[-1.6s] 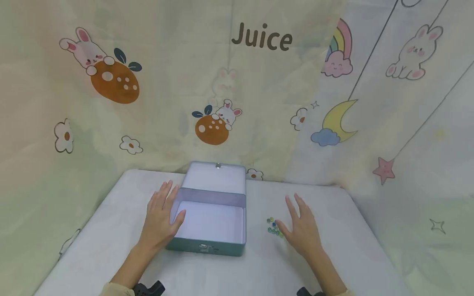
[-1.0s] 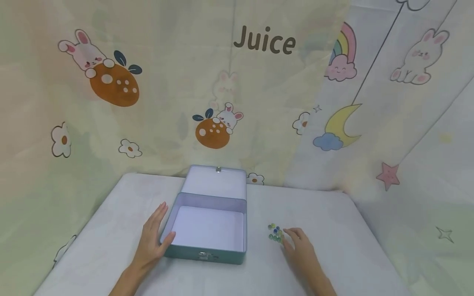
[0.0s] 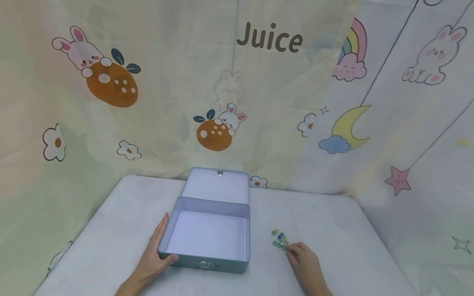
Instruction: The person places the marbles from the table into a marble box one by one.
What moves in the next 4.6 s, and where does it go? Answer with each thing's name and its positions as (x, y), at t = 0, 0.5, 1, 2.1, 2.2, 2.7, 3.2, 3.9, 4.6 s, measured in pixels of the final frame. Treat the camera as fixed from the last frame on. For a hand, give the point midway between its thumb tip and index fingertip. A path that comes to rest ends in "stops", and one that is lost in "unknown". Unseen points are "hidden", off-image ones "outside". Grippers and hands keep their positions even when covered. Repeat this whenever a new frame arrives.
yellow-green glass marble: (287, 247) (287, 250) (287, 250) (288, 254) (287, 254) (288, 255) (288, 255) (286, 250) (250, 231)
right hand: (288, 254) (289, 257) (289, 258) (290, 262) (290, 263) (289, 265) (289, 264) (286, 258) (252, 233)

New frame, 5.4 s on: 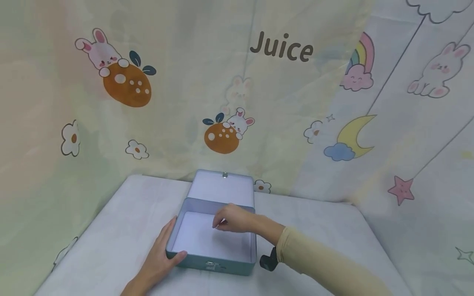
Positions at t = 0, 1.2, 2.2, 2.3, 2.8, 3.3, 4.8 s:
yellow-green glass marble: (215, 228) (200, 227) (204, 240) (204, 240) (204, 240) hidden hidden
right hand: (216, 230) (201, 231) (253, 220) (265, 226) (297, 250) (295, 250) (295, 253)

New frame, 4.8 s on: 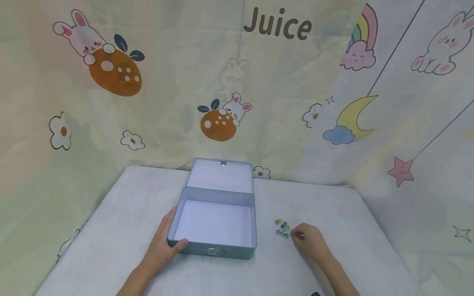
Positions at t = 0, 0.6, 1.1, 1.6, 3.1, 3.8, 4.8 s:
clear greenish glass marble: (292, 234) (290, 232) (276, 213) (241, 208) (211, 221) stops
right hand: (294, 238) (293, 235) (277, 217) (242, 211) (210, 214) (278, 217) (287, 235)

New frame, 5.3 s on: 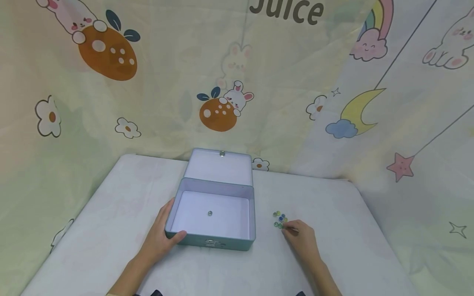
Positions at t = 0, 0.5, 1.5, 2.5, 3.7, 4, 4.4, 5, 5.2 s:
teal-green glass marble: (284, 227) (283, 227) (275, 217) (241, 200) (202, 209) (201, 209) (200, 209) (212, 225) (212, 225)
right hand: (285, 231) (286, 231) (281, 221) (246, 202) (210, 210) (209, 211) (208, 211) (235, 203) (262, 204)

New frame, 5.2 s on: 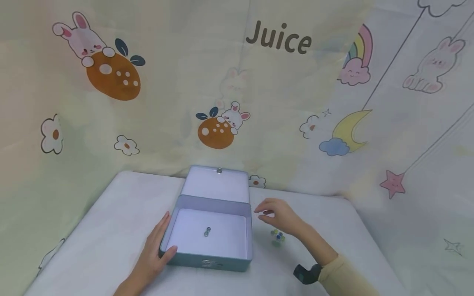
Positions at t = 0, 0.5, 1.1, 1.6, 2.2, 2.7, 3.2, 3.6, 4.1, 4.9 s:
yellow glass marble: hidden (284, 235) (283, 237) (287, 243) (288, 244) (288, 242) (287, 241) (276, 221) (234, 217) (206, 228)
right hand: (258, 218) (289, 237) (286, 241) (290, 246) (290, 248) (290, 248) (290, 246) (278, 226) (236, 221) (208, 229)

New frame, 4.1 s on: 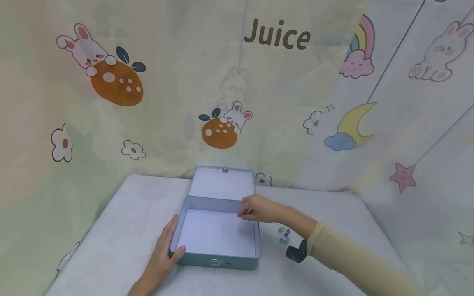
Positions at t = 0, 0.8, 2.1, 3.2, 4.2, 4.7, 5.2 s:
yellow glass marble: (239, 217) (213, 228) (209, 239) hidden hidden hidden hidden
blue glass marble: (288, 231) (288, 231) (288, 231) (288, 230) (285, 223) (244, 212) (210, 226)
right hand: (241, 221) (215, 229) (292, 227) (291, 235) (287, 227) (244, 216) (213, 228)

